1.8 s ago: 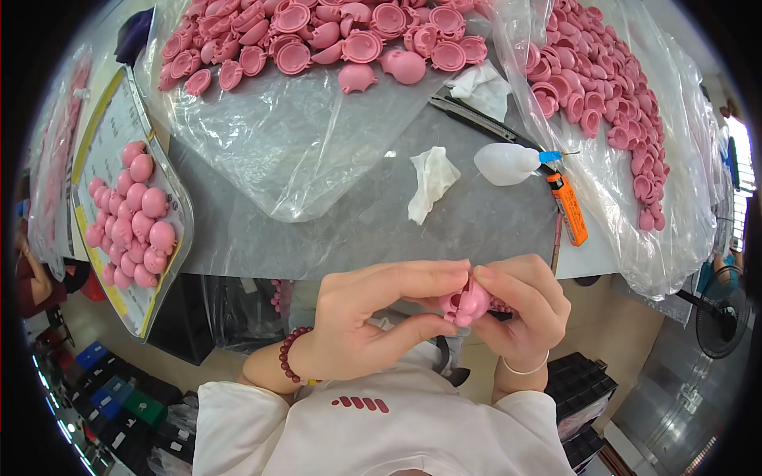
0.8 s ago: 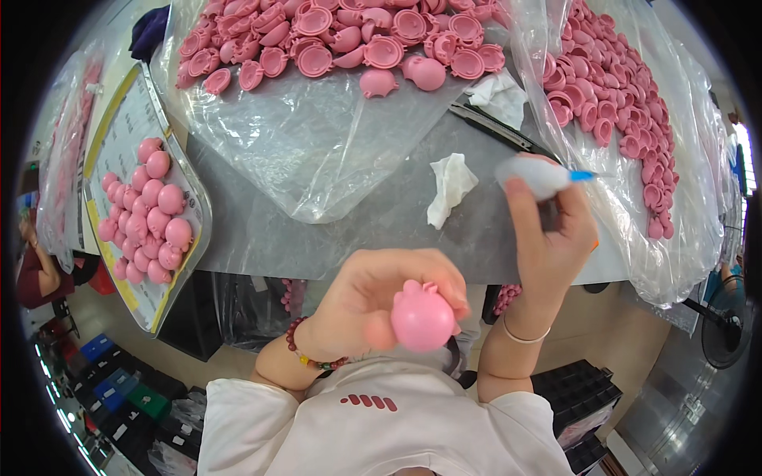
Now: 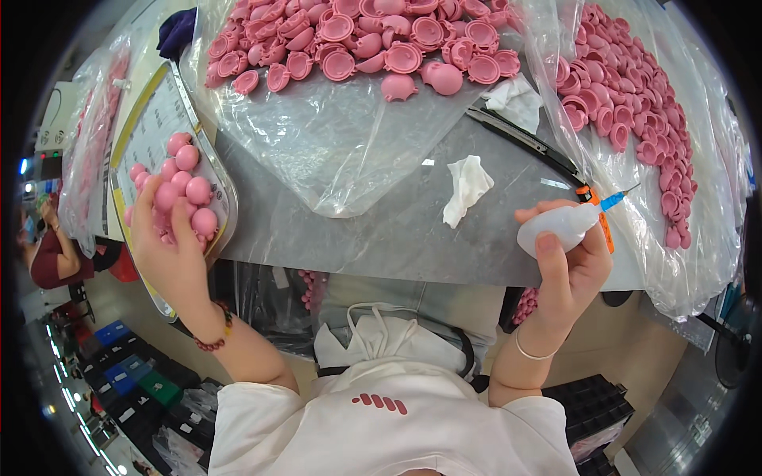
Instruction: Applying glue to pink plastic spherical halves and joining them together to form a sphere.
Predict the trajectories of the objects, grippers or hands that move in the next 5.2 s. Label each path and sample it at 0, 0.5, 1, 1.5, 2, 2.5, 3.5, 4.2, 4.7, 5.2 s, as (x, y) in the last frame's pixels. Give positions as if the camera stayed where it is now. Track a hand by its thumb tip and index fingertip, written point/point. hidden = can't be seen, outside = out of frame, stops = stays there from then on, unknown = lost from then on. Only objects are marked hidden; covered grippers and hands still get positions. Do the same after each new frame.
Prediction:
glue bottle with blue nozzle: (560, 227) (559, 227) (601, 308) (558, 372) (560, 354) (571, 357) (576, 359) (543, 177) stops
pink plastic half shell: (398, 87) (398, 83) (451, 300) (480, 295) (476, 299) (472, 296) (462, 290) (457, 282) (461, 277) (449, 269)
pink molded half shell: hidden hidden hidden hidden hidden hidden hidden (675, 234) (682, 232) (539, 236)
left hand: (180, 200)/(166, 176) (398, 120)/(415, 92) (437, 316)/(452, 244) (460, 318)/(473, 261) (461, 326)/(477, 270) unknown
right hand: (542, 234)/(550, 208) (538, 231)/(547, 207) (599, 362)/(608, 279) (541, 439)/(548, 327) (556, 433)/(561, 310) (567, 437)/(573, 313) (587, 410)/(589, 311) (670, 218)/(680, 204) (682, 236)/(685, 224) (552, 250)/(559, 221)

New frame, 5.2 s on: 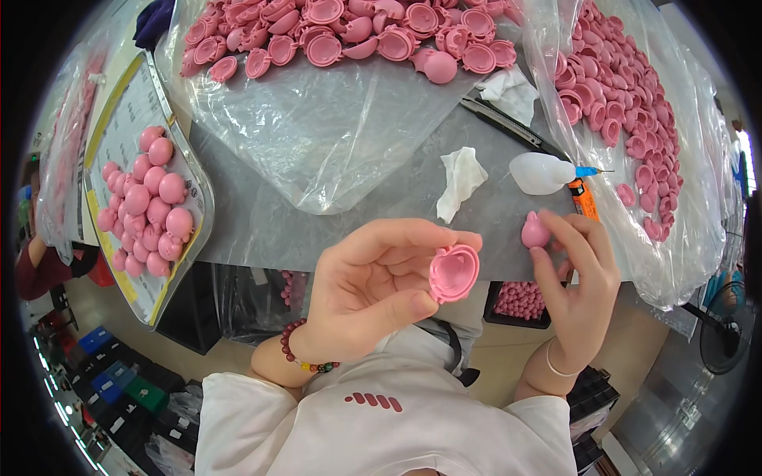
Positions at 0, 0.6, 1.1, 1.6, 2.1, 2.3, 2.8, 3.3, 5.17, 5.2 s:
crumpled white tissue: (461, 180) (461, 180) (461, 180) (461, 180) (461, 180) (461, 180) (461, 180) (461, 180) (511, 348) (548, 355)
pink plastic half shell: (454, 274) (473, 300) (468, 300) (475, 326) (473, 340) (472, 342) (473, 355) (461, 292) (445, 276) (453, 282)
pink molded half shell: (535, 231) (494, 300) (476, 297) (482, 325) (480, 341) (479, 343) (480, 357) (466, 296) (450, 279) (457, 285)
left hand: (433, 306)/(452, 232) (459, 315)/(478, 269) (471, 343)/(480, 268) (468, 355)/(481, 305) (466, 358)/(476, 325) (465, 360)/(474, 330) (472, 364)/(477, 343) (413, 256)/(486, 282) (397, 280)/(462, 265) (410, 289)/(467, 266)
right hand: (548, 246)/(557, 217) (475, 312)/(510, 284) (468, 315)/(485, 311) (440, 367)/(474, 270) (436, 380)/(466, 292) (434, 382)/(463, 294) (437, 392)/(467, 307) (457, 346)/(517, 276) (486, 391)/(483, 389) (511, 402)/(516, 400)

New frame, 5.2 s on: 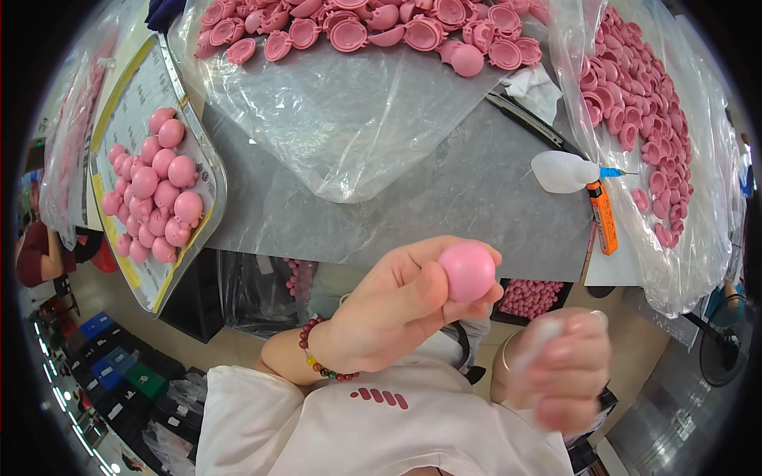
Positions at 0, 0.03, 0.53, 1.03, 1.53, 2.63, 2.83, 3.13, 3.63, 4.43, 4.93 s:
crumpled white tissue: (538, 345) (573, 352) (577, 306) (542, 349) (509, 359) (561, 346) (563, 327) (559, 342) (532, 354) (571, 300) (473, 195)
pink plastic half shell: (467, 271) (475, 277) (471, 336) (472, 340) (478, 341) (485, 338) (485, 331) (482, 329) (479, 327) (476, 340) (325, 278)
pink molded half shell: (469, 275) (477, 281) (474, 339) (476, 342) (480, 342) (487, 339) (487, 331) (485, 331) (481, 327) (480, 343) (327, 280)
left hand: (422, 274)/(481, 261) (436, 284)/(486, 262) (478, 339)/(487, 294) (477, 378)/(487, 303) (474, 384)/(489, 308) (479, 380)/(493, 314) (480, 377)/(492, 308) (481, 375)/(494, 310) (480, 370)/(489, 308) (471, 350)/(491, 316) (335, 271)/(307, 234)
right hand: (503, 389)/(501, 387) (528, 400)/(534, 398) (601, 309)/(606, 277) (520, 364)/(556, 355) (489, 374)/(515, 361) (499, 360)/(539, 341) (508, 338)/(550, 323) (509, 342)/(544, 332) (484, 361)/(517, 338) (521, 293)/(556, 285) (496, 213)/(510, 180)

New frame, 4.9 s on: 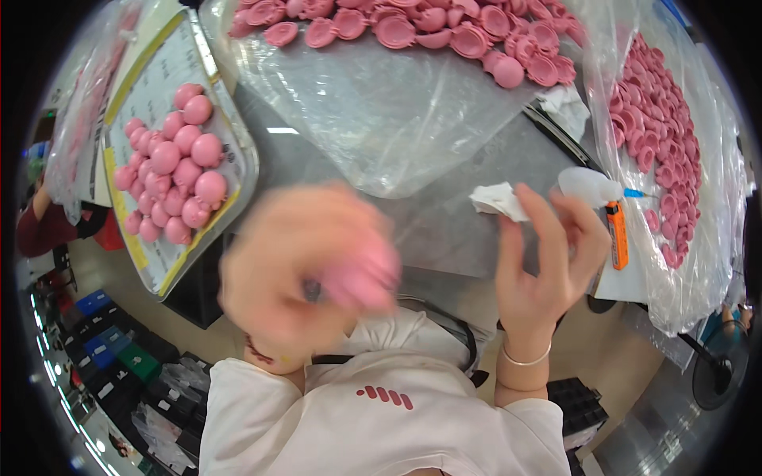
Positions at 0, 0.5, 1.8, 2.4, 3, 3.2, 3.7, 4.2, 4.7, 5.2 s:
glue bottle with blue nozzle: (592, 187) (592, 187) (631, 335) (595, 381) (610, 376) (606, 367) (627, 358) (589, 204) stops
crumpled white tissue: (499, 201) (533, 160) stops
pink plastic half shell: (320, 33) (320, 33) (511, 280) (523, 291) (518, 299) (511, 300) (510, 276) (484, 295) (492, 303) (536, 300)
pink molded half shell: hidden hidden hidden hidden hidden hidden hidden (672, 257) (562, 266) (569, 310)
left hand: (369, 267)/(348, 227) (277, 111)/(270, 69) (492, 318)/(510, 243) (483, 324)/(510, 253) (485, 335)/(510, 263) (486, 339)/(502, 267) (472, 312)/(489, 233) (433, 305)/(482, 230) (437, 332)/(481, 250) (500, 325)/(523, 265)
right hand: (519, 220)/(538, 190) (553, 245)/(581, 222) (628, 374)/(657, 282) (561, 445)/(586, 327) (581, 443)/(611, 323) (576, 434)/(604, 318) (611, 388)/(635, 302) (651, 234)/(678, 227) (582, 263)/(582, 253) (554, 304)/(577, 273)

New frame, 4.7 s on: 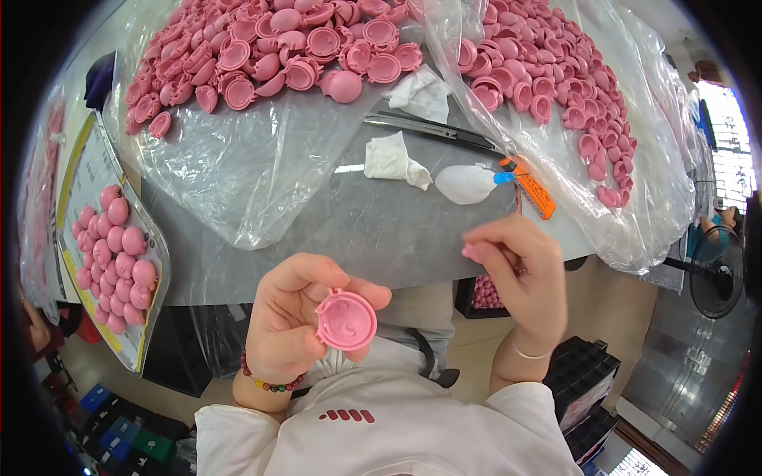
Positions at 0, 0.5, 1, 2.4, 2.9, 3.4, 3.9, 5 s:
glue bottle with blue nozzle: (467, 183) (467, 183) (467, 183) (498, 201) (476, 182) stops
orange lighter: (531, 189) (531, 189) (531, 189) (531, 189) (531, 189) (527, 184) (551, 187) (550, 183)
pink plastic half shell: (345, 320) (410, 302) (432, 315) (362, 321) (343, 334) (333, 345) (336, 351) (331, 359)
pink molded half shell: (473, 252) (486, 296) (449, 308) (366, 323) (347, 336) (336, 347) (340, 353) (336, 361)
left hand: (309, 354)/(337, 271) (399, 332)/(398, 270) (416, 335)/(423, 296) (319, 353)/(392, 289) (318, 367)/(374, 307) (305, 381)/(362, 316) (308, 387)/(363, 322) (306, 395)/(359, 338)
right hand: (496, 242)/(492, 232) (471, 294)/(480, 256) (427, 328)/(448, 287) (484, 195)/(494, 180) (509, 196)/(527, 168) (536, 186)/(540, 172) (588, 176)/(549, 189) (585, 167)/(563, 198)

